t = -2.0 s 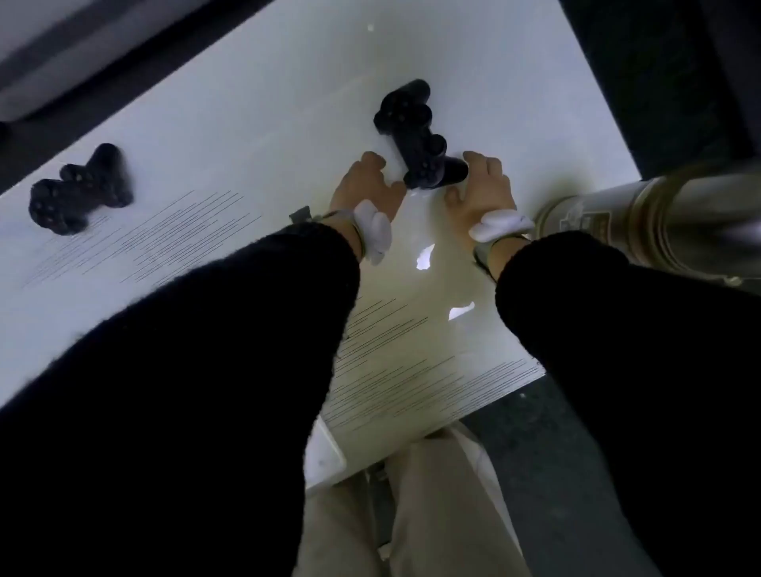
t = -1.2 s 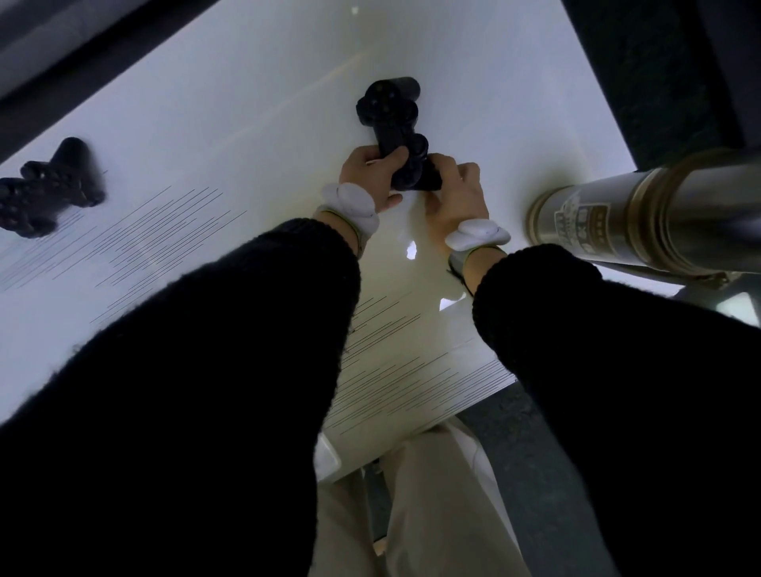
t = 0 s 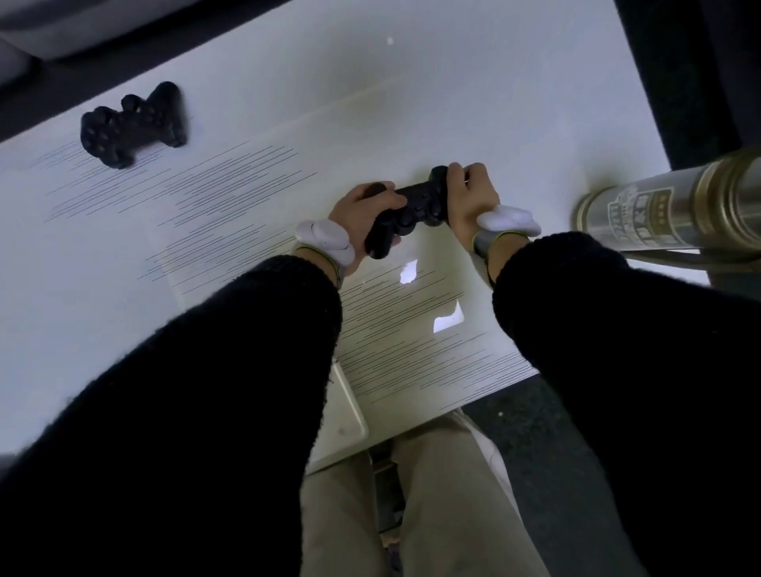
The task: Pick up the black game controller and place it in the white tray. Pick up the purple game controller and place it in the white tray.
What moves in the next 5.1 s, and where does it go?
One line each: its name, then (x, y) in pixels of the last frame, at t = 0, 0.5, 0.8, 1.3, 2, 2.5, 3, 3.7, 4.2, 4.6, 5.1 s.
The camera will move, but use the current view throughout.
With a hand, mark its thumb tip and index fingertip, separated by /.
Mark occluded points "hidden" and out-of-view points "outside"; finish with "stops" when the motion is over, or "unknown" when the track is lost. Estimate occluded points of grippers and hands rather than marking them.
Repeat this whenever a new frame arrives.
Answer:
black game controller: (411, 205) (324, 256) (267, 298) (244, 339) (238, 340) stops
purple game controller: hidden (17, 501) (17, 501) (17, 501) (17, 501) (17, 501) (17, 501) (17, 501) (41, 466) (42, 467) (34, 451)
left hand: (405, 204)/(397, 194) (287, 239)/(281, 246) (218, 298)/(229, 295) (197, 343)/(206, 337) (196, 348)/(213, 338) (197, 344)/(205, 335) (178, 354)/(190, 346) outside outside outside outside
right hand: (454, 167)/(453, 187) (362, 225)/(362, 233) (301, 267)/(308, 270) (271, 311)/(278, 310) (261, 318)/(267, 310) (260, 317)/(268, 307) (239, 309)/(247, 297) (76, 441)/(85, 427) (29, 481)/(59, 467) (20, 489)/(29, 499) (23, 472)/(20, 483)

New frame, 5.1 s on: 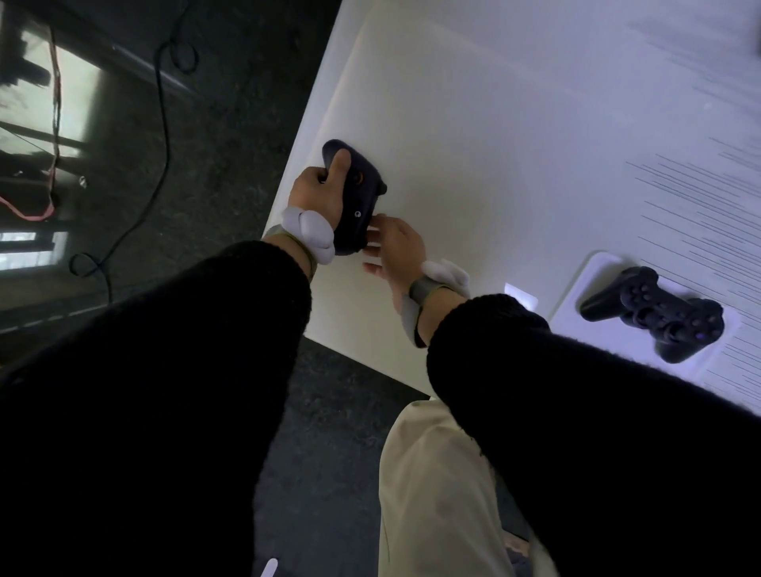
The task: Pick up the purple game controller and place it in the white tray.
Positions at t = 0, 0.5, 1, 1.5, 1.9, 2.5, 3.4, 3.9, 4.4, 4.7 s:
purple game controller: (356, 199) (459, 187) (579, 211) (686, 248) (690, 301) (642, 372) (608, 365) (612, 358) (623, 361) (618, 359)
left hand: (346, 152)/(347, 185) (457, 137)/(420, 134) (562, 150)/(549, 173) (694, 191)/(721, 220) (709, 256)/(721, 269) (661, 324)/(652, 344) (586, 344)/(590, 347) (591, 332)/(596, 339) (601, 335)/(606, 338) (595, 333)/(594, 333)
right hand: (379, 222)/(362, 226) (506, 188)/(488, 197) (676, 209)/(648, 229) outside/(750, 259) outside (751, 361)/(700, 378) (672, 383)/(663, 373) (670, 372)/(664, 367) (677, 374)/(684, 377) (675, 372)/(678, 371)

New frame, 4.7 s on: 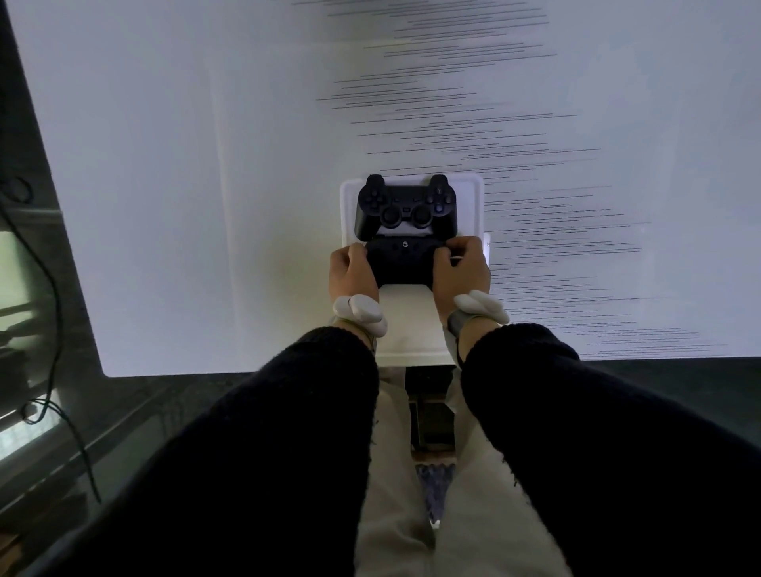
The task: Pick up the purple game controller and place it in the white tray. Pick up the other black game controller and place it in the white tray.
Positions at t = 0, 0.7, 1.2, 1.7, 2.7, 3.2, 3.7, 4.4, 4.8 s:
black game controller: outside outside outside outside outside (377, 67) (391, 199) (410, 251) (405, 293)
left hand: (359, 250)/(364, 250) (323, 161)/(329, 167) outside outside outside (326, 15)/(357, 20) (423, 139)/(415, 156) (376, 218)/(383, 231) (363, 286)/(363, 287)
right hand: (443, 248)/(447, 245) (480, 158)/(477, 173) outside outside (416, 15)/outside (403, 110)/(435, 88) (448, 99)/(429, 135) (476, 208)/(444, 250) (460, 272)/(440, 293)

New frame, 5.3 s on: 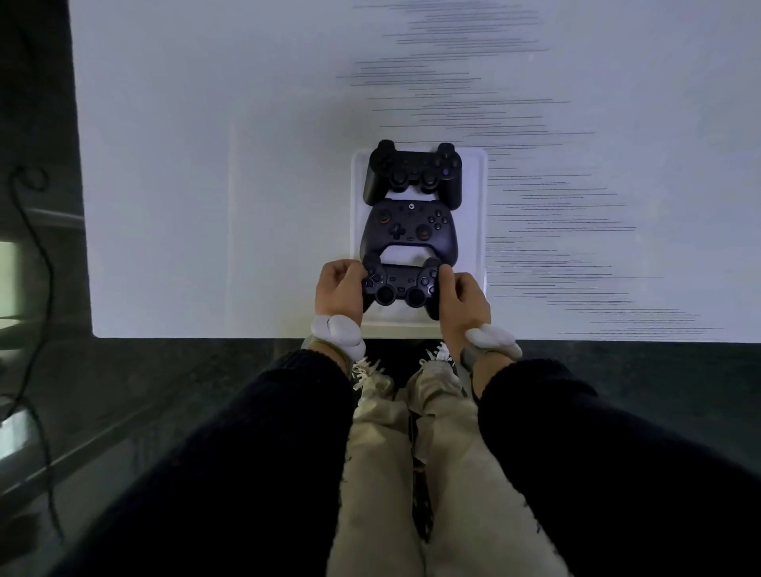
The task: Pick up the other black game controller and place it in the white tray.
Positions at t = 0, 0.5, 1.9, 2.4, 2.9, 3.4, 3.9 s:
white plastic tray: (417, 238) (417, 238) (418, 237) (412, 236) (327, 233) (189, 250) (146, 264)
left hand: (356, 271)/(358, 267) (368, 280)/(368, 272) (347, 242)/(347, 234) (337, 239)/(341, 233) (251, 235)/(256, 230) (118, 257)/(127, 252) (83, 274)/(97, 269)
right hand: (445, 261)/(437, 285) (448, 277)/(441, 303) (484, 233)/(487, 233) (481, 233)/(482, 234) (394, 225)/(400, 229) (255, 240)/(261, 245) (209, 256)/(213, 258)

